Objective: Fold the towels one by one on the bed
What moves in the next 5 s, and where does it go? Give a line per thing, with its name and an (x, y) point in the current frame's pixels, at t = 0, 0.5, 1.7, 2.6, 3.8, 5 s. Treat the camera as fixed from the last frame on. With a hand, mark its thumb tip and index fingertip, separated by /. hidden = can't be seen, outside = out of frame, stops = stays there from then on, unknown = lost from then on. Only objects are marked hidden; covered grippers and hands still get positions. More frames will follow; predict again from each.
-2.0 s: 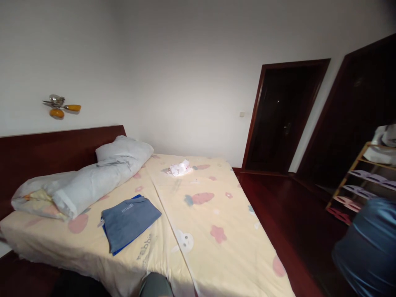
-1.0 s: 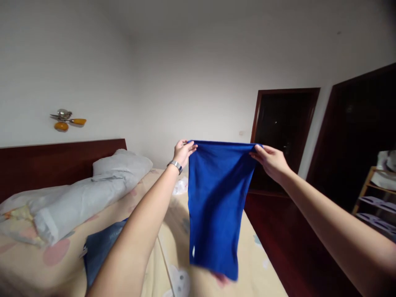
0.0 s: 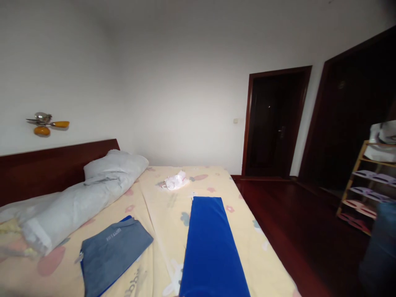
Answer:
bright blue towel: (210, 235) (212, 253) (213, 253) (212, 250) (213, 240) (213, 234)

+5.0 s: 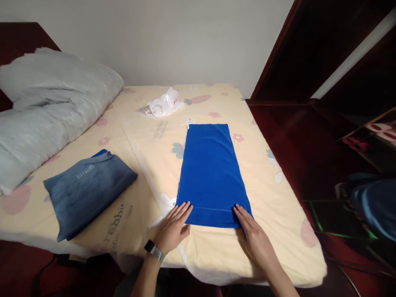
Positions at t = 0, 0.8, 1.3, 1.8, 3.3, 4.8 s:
bright blue towel: (212, 172) (211, 167) (210, 167) (211, 169) (212, 187) (211, 182)
left hand: (186, 225)/(194, 207) (180, 198)/(180, 199) (180, 194)/(179, 189) (179, 200)/(177, 207) (178, 224)/(179, 225) (176, 220)/(184, 208)
right hand: (240, 226)/(234, 208) (246, 203)/(245, 202) (242, 197)/(243, 195) (244, 203)/(248, 211) (254, 232)/(250, 228) (248, 224)/(244, 211)

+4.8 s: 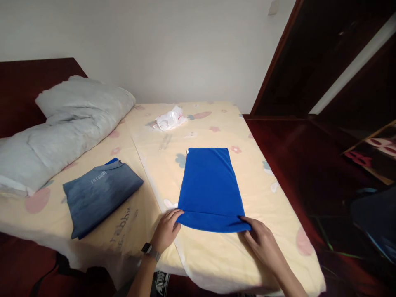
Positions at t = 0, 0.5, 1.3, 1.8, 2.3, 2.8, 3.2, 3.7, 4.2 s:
bright blue towel: (210, 189) (211, 182) (210, 198) (209, 196) (208, 202) (208, 200) (208, 190) stops
left hand: (177, 223)/(185, 212) (181, 205)/(180, 206) (178, 212)/(174, 221) (178, 212)/(176, 219) (175, 213)/(175, 220) (175, 228)/(185, 215) (179, 206)/(175, 199) (183, 201)/(179, 210) (180, 203)/(179, 200)
right hand: (244, 229)/(241, 218) (246, 212)/(245, 210) (246, 218)/(247, 220) (240, 214)/(246, 220) (243, 221)/(248, 222) (245, 237)/(240, 225) (245, 211)/(247, 211) (244, 211)/(246, 214) (241, 209)/(245, 213)

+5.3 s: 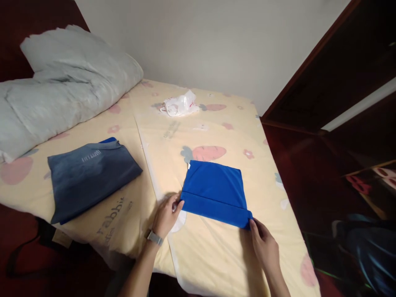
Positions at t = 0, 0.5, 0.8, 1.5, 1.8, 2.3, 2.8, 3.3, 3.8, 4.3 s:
bright blue towel: (215, 195) (215, 194) (214, 205) (215, 201) (216, 197) (216, 197) (214, 220) (216, 211) (216, 204) (217, 212)
left hand: (182, 201)/(181, 197) (183, 201)/(180, 208) (180, 210)/(177, 209) (180, 212)/(184, 199) (184, 198)/(180, 194) (186, 199)/(182, 202) (174, 225)/(179, 216) (178, 208)/(181, 207) (184, 195)/(180, 202) (176, 203)/(178, 204)
right hand: (252, 220)/(251, 219) (247, 213)/(251, 215) (247, 225)/(252, 223) (251, 230)/(250, 222) (251, 218)/(252, 214) (244, 212)/(248, 209) (250, 247)/(254, 235) (252, 228)/(252, 225) (240, 219)/(246, 205) (249, 228)/(248, 221)

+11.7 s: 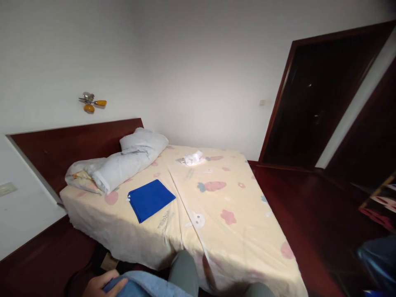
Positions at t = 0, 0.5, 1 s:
gray-blue towel with lettering: (144, 286) (198, 240) (227, 215)

